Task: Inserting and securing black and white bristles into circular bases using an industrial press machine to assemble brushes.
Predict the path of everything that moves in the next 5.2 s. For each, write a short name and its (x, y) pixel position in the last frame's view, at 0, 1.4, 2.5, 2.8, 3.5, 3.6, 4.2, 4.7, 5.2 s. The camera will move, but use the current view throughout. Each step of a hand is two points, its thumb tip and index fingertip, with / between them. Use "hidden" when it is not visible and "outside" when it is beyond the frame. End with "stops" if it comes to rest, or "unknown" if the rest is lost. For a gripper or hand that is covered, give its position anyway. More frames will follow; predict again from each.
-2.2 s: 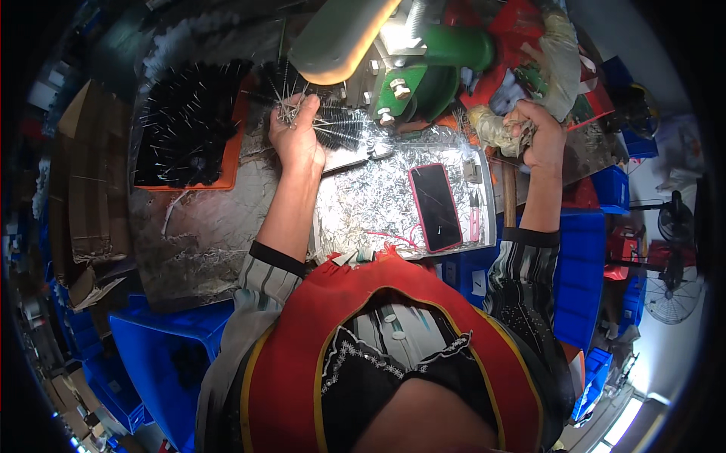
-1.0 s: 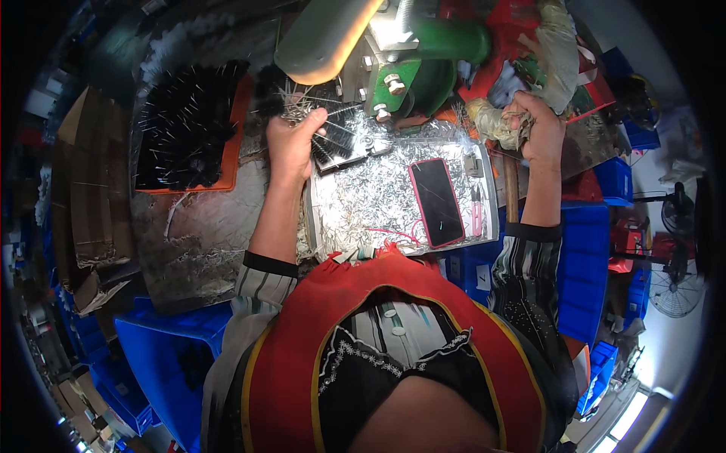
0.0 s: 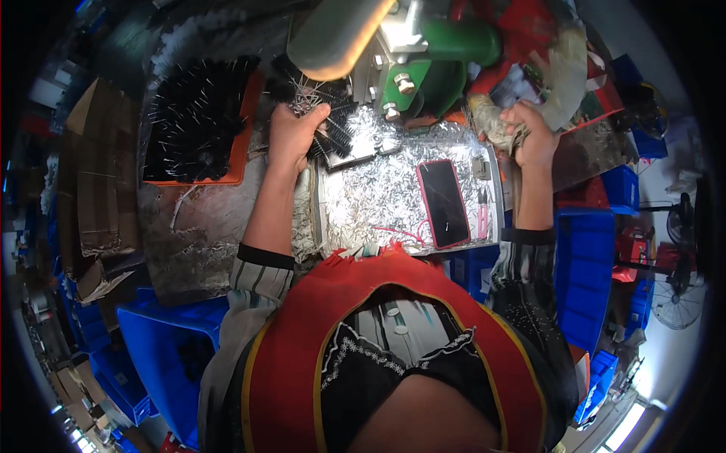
first bunch of black wire-stem brushes: (314, 105) (308, 107) (292, 102) (293, 101) (298, 102) (303, 102) (295, 106) stops
left hand: (328, 105)/(319, 96) (318, 107)/(303, 100) (296, 98)/(284, 95) (297, 94)/(284, 93) (312, 99)/(294, 94) (318, 106)/(303, 98) (309, 106)/(300, 108) (314, 106)/(304, 108) (319, 104)/(309, 106)
right hand: (517, 104)/(514, 106) (515, 105)/(513, 106) (534, 86)/(533, 100) (534, 86)/(534, 103) (506, 105)/(503, 113) (506, 106)/(503, 113) (529, 88)/(529, 98) (538, 76)/(540, 92) (535, 80)/(535, 94)

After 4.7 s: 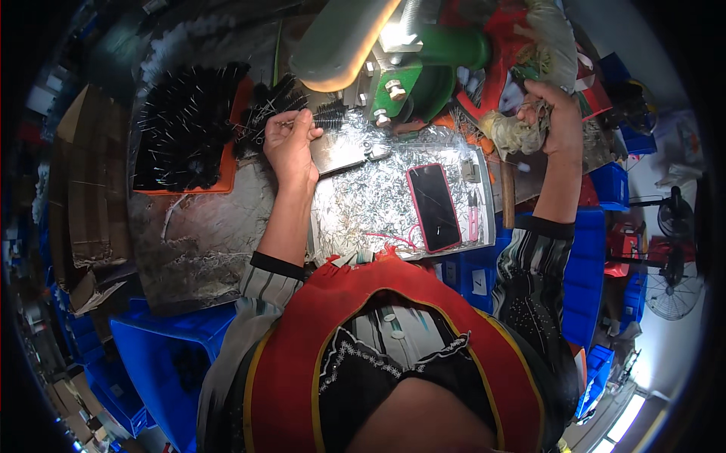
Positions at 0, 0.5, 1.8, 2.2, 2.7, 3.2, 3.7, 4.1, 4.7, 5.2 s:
red press handwheel with cloth-wrapped rim: (523, 60) (523, 60) (524, 57) (520, 54) (518, 53) (513, 48) (510, 50) (508, 44) (510, 49) (508, 51)
first bunch of black wire-stem brushes: (288, 111) (284, 111) (283, 109) (277, 112) (278, 114) (277, 106) (278, 129) (241, 173) (183, 378) (177, 372)
small loose black brush: hidden hidden hidden hidden hidden hidden hidden hidden (261, 135) (249, 155)
left hand: (307, 111)/(297, 113) (312, 109)/(302, 111) (315, 105)/(306, 107) (312, 111)/(302, 113) (288, 149)/(258, 127) (287, 128)/(286, 91) (272, 144)/(278, 131) (240, 193)/(223, 175) (175, 389)/(158, 387) (262, 154)/(269, 141)
right hand: (532, 83)/(534, 98) (530, 86)/(529, 100) (511, 112)/(511, 121) (509, 107)/(513, 106) (498, 110)/(503, 105) (500, 113)/(507, 106) (502, 114)/(502, 110) (503, 109)/(506, 105) (506, 112)/(505, 111) (426, 158)/(430, 157)

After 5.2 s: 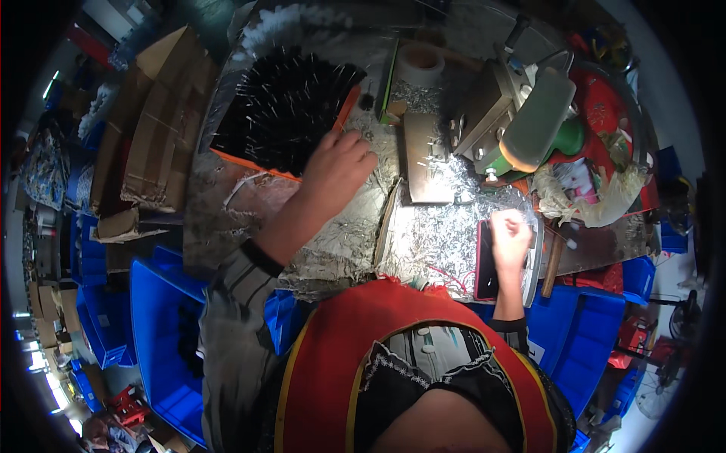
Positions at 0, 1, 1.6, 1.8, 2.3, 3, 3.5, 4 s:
small loose black brush: (340, 160) (305, 201) (195, 291) (156, 337) hidden hidden hidden hidden
small loose black brush: (365, 102) (338, 139) (316, 139) (316, 139) hidden hidden hidden hidden
left hand: (361, 165)/(370, 156) (323, 205)/(320, 193) (211, 290)/(196, 273) (174, 330)/(156, 319) (222, 138)/(231, 97) (242, 105)/(274, 72) (246, 111)/(270, 80) (245, 107)/(259, 93)
right hand: (497, 214)/(500, 214) (370, 131)/(368, 125) (263, 257)/(259, 243) (257, 213)/(253, 204) (261, 142)/(274, 135) (259, 154)/(281, 148) (262, 155)/(285, 149) (257, 161)/(273, 155)

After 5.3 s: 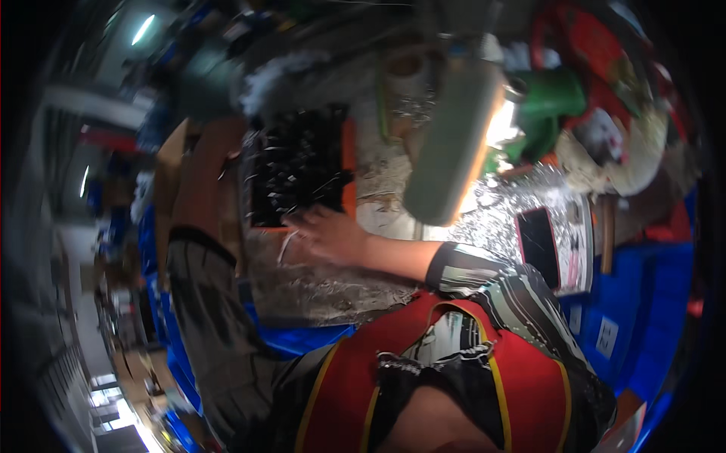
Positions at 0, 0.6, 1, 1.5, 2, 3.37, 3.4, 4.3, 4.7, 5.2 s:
second bunch of black wire-stem brushes: (240, 145) (225, 191) (365, 246) (381, 249) (383, 252) (396, 249) (396, 249) (407, 220) (413, 203) (415, 209)
left hand: (225, 152)/(229, 140) (238, 194)/(235, 166) (373, 242)/(366, 225) (391, 242)/(388, 224) (387, 237)/(382, 235) (407, 234)/(397, 218) (407, 232)/(396, 217) (390, 211)/(386, 204) (406, 199)/(399, 197) (394, 189)/(396, 186)
right hand: (308, 251)/(292, 238) (326, 229)/(327, 169) (369, 235)/(370, 217) (393, 248)/(396, 238) (395, 236)/(396, 229) (393, 229)/(408, 230) (387, 228)/(403, 226) (398, 257)/(418, 231) (411, 251)/(420, 222) (419, 250)/(426, 228)

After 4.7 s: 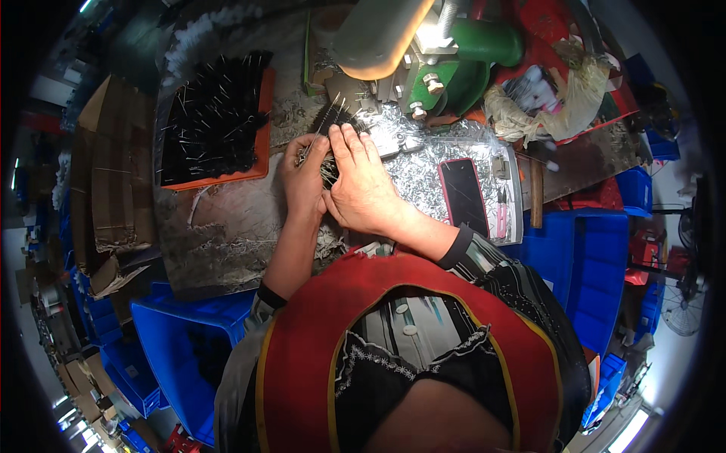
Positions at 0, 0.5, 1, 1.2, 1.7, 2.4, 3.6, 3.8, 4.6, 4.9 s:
second bunch of black wire-stem brushes: (334, 145) (336, 150) (334, 173) (332, 182) (333, 192) (340, 193) (342, 179) (327, 184) (356, 163) (358, 151)
left hand: (327, 141)/(319, 139) (315, 130)/(318, 129) (304, 140)/(315, 137) (309, 148)/(323, 147) (336, 149)/(334, 145) (339, 151)/(332, 144) (328, 138)/(319, 134) (310, 138)/(302, 135) (342, 129)/(336, 126) (351, 118)/(346, 115)
right hand: (329, 194)/(340, 165) (338, 191)/(346, 170) (498, 153)/(499, 142) (467, 170)/(466, 159) (344, 175)/(360, 166) (351, 175)/(366, 173) (521, 136)/(529, 130) (529, 119)/(532, 114) (549, 101)/(548, 104) (563, 85)/(564, 91)

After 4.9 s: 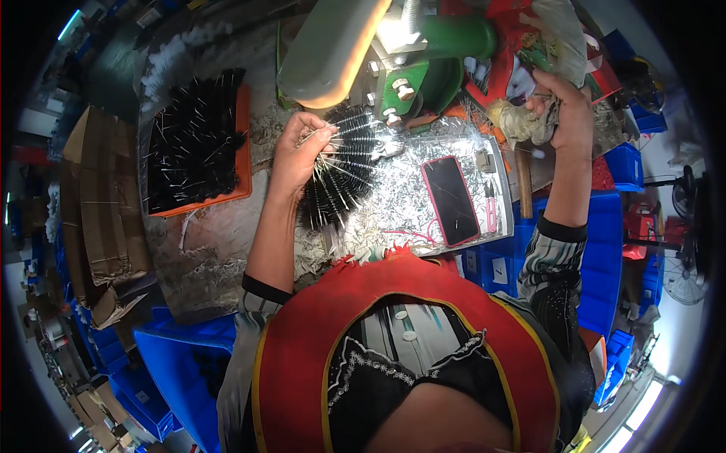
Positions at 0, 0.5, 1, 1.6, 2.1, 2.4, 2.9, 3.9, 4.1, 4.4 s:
left hand: (328, 129)/(323, 127) (330, 126)/(323, 125) (317, 128)/(313, 126) (320, 124)/(314, 121) (319, 124)/(312, 122) (317, 121)/(311, 119) (316, 116)/(309, 112) (326, 120)/(311, 116) (325, 120)/(310, 116) (322, 115)/(310, 113)
right hand: (541, 73)/(542, 79) (546, 70)/(544, 81) (526, 93)/(524, 102) (523, 100)/(523, 104) (515, 96)/(516, 96) (532, 81)/(534, 86) (517, 97)/(518, 99) (524, 94)/(522, 97) (529, 87)/(526, 95) (541, 68)/(542, 85)

